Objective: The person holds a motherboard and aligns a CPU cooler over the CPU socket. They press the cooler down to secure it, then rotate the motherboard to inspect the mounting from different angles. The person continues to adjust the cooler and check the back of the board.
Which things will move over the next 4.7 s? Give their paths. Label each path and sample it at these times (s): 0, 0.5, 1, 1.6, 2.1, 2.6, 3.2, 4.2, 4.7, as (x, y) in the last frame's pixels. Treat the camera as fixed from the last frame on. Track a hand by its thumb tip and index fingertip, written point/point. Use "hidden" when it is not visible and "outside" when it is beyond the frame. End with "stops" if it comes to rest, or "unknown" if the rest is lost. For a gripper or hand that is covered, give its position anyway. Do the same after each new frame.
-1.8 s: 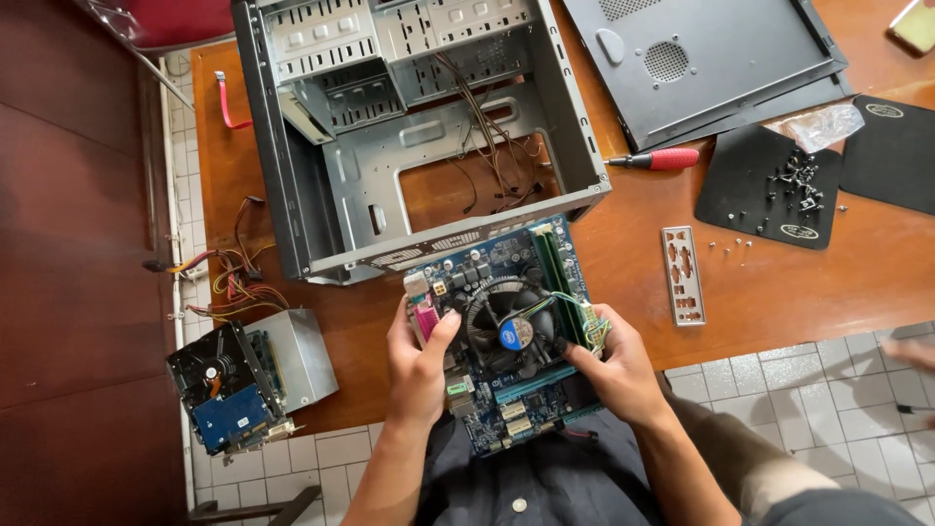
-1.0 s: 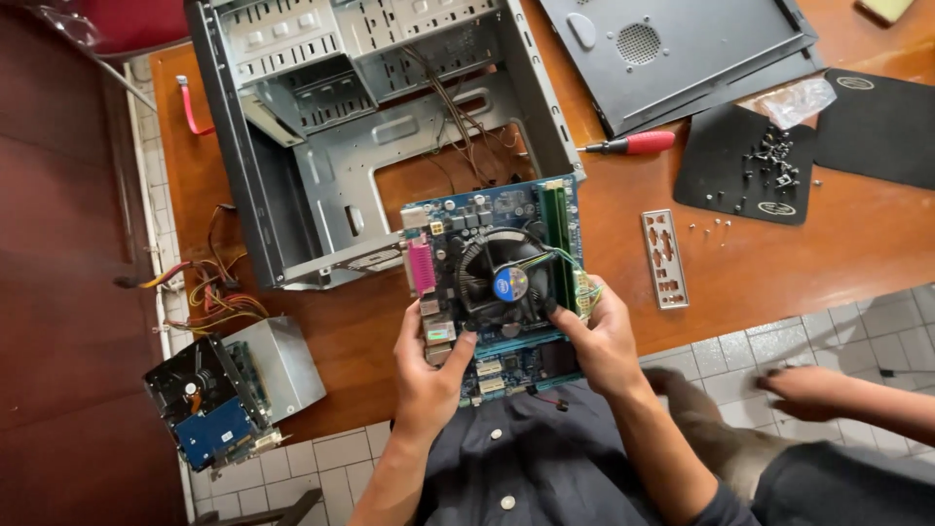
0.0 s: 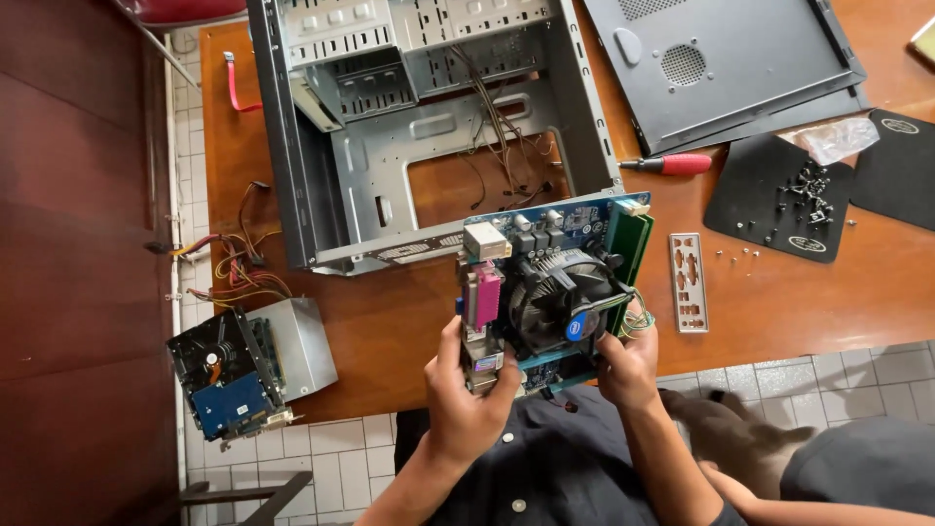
blue motherboard with CPU cooler: (548, 301) (538, 304) (530, 332) (547, 371) (550, 391) (540, 366) (542, 367) (541, 371) (543, 399)
left hand: (511, 356)/(488, 322) (502, 348)/(480, 316) (478, 349)/(474, 319) (506, 384)/(490, 365) (513, 409)/(491, 383) (505, 357)/(493, 349) (527, 390)/(497, 341) (498, 374)/(486, 351) (499, 416)/(478, 384)
right hand: (597, 327)/(595, 291) (583, 322)/(578, 295) (588, 366)/(607, 353) (633, 378)/(608, 280) (614, 386)/(640, 366) (613, 341)/(608, 321) (608, 345)/(612, 329) (608, 359)/(595, 340) (611, 397)/(607, 362)

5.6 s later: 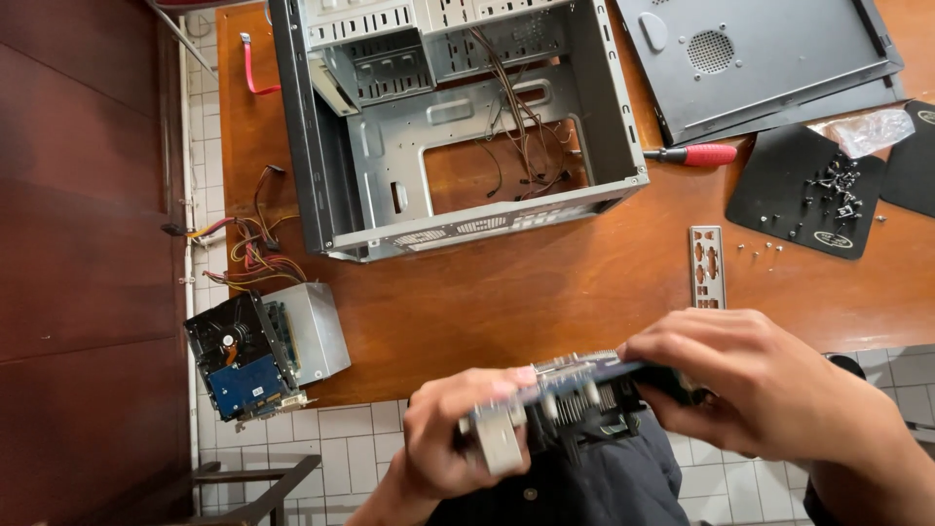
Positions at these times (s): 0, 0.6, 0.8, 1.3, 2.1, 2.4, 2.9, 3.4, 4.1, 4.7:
blue motherboard with CPU cooler: (567, 397) (566, 350) (566, 344) (506, 334) (502, 321) (503, 325) (511, 327) (510, 326) (502, 329) (530, 320)
left hand: (525, 416)/(504, 391) (534, 380)/(502, 346) (536, 373)/(507, 339) (450, 316)/(447, 322) (443, 305)/(433, 300) (452, 297)/(439, 288) (454, 305)/(436, 287) (546, 335)/(550, 339) (567, 337)/(530, 332) (424, 287)/(415, 259)
right hand: (642, 397)/(627, 359) (545, 382)/(562, 372) (551, 375)/(564, 382) (622, 303)/(644, 266) (550, 337)/(563, 302) (552, 327)/(563, 291) (556, 331)/(560, 308) (554, 326)/(561, 309) (543, 334)/(555, 308) (575, 329)/(583, 303)

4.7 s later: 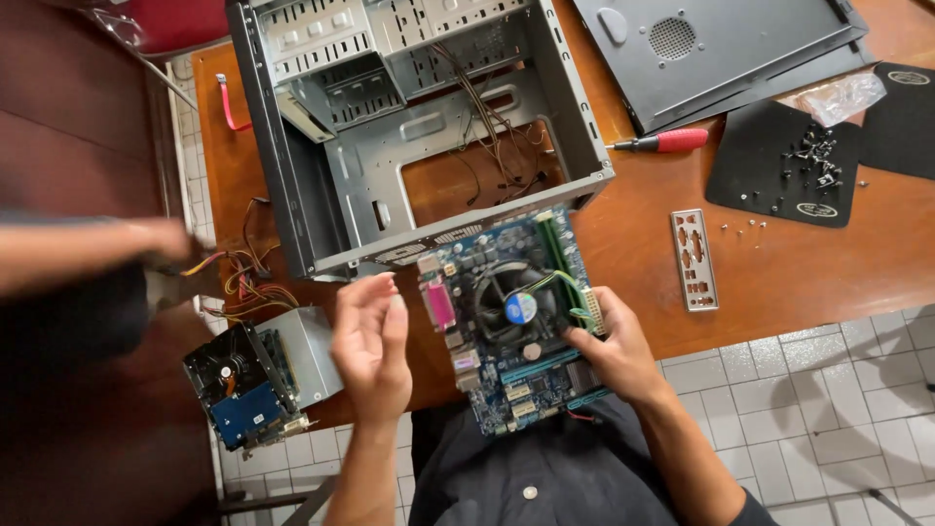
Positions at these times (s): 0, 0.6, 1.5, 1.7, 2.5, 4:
blue motherboard with CPU cooler: (517, 324) (519, 305) (536, 296) (545, 286) (637, 364) (539, 319)
left hand: (400, 304)/(391, 278) (493, 330)/(476, 315) (486, 336)/(426, 284) (501, 333)/(448, 278) (554, 447)/(511, 382) (514, 357)/(487, 335)
right hand: (562, 329)/(568, 302) (563, 314)/(578, 291) (573, 308)/(578, 293) (589, 314)/(599, 294) (653, 391)/(641, 321) (564, 365)/(570, 312)

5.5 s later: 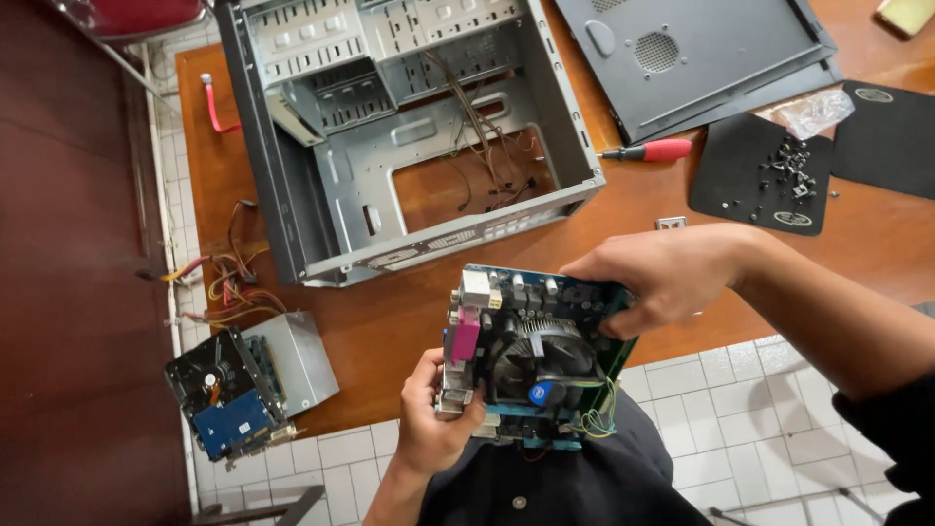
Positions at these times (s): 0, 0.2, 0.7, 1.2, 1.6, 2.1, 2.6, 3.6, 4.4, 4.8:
blue motherboard with CPU cooler: (538, 361) (527, 358) (514, 361) (507, 365) (503, 366) (505, 369) (518, 358) (513, 368) (499, 353) (563, 367)
left hand: (486, 390)/(470, 365) (480, 389)/(464, 365) (442, 361)/(401, 322) (562, 330)/(532, 319) (556, 328)/(529, 322) (553, 338)/(525, 332) (452, 311)/(440, 271) (500, 373)/(478, 323) (461, 344)/(443, 340) (448, 448)/(417, 398)
right hand: (615, 330)/(586, 325) (595, 321)/(560, 317) (573, 315)/(535, 314) (542, 317)/(523, 316) (541, 311)/(520, 318) (550, 317)/(527, 322) (569, 312)/(536, 317) (577, 328)/(546, 328) (549, 352)/(556, 301) (662, 304)/(612, 289)

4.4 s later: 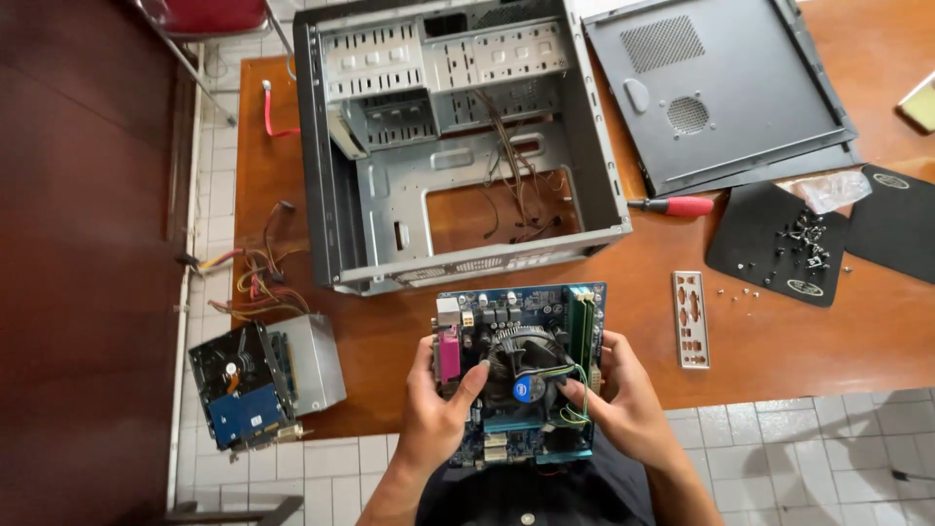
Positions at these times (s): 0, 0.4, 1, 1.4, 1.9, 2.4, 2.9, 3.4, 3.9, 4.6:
blue motherboard with CPU cooler: (519, 378) (592, 396) (621, 413) (632, 412) (618, 381) (613, 383) (598, 391) (597, 371) (591, 357) (538, 382)
left hand: (484, 365)/(466, 360) (488, 455)/(464, 405) outside/(460, 510) outside (460, 510)/(496, 481) (455, 517)/(488, 470) (460, 451)/(456, 432) (486, 418)/(454, 381) (489, 392)/(458, 359) (491, 347)/(467, 367)
right hand: (566, 384)/(576, 336) (685, 350)/(638, 330) (822, 497)/(823, 453) (816, 506)/(835, 459) (801, 441)/(803, 398) (777, 466)/(788, 426) (794, 491)/(782, 442) (743, 415)/(739, 373) (725, 409)/(713, 328) (585, 364)/(597, 330)

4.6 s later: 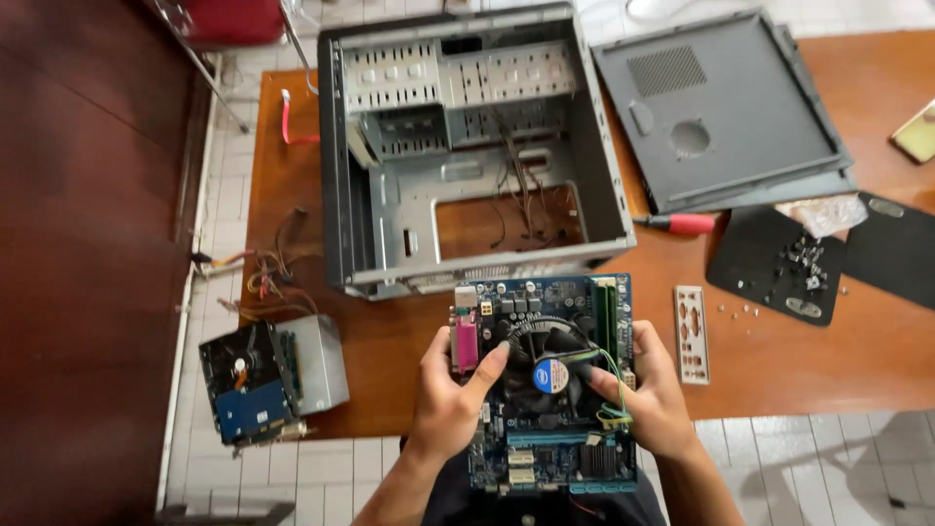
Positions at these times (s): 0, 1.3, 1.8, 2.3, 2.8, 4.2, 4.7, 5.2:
blue motherboard with CPU cooler: (546, 384) (547, 407) (549, 405) (552, 404) (541, 400) (635, 398) (639, 395) (595, 372)
left hand: (502, 348)/(477, 367) (502, 362)/(495, 346) (508, 414)/(494, 365) (508, 416)/(503, 354) (497, 334)/(477, 323) (572, 521)/outside outside/(522, 502) (546, 397)/(494, 335)
right hand: (592, 368)/(604, 337) (583, 377)/(593, 355) (585, 373)/(597, 355) (591, 376)/(599, 350) (579, 401)/(589, 337) (813, 404)/(754, 358) (851, 457)/(815, 416) (670, 411)/(704, 335)

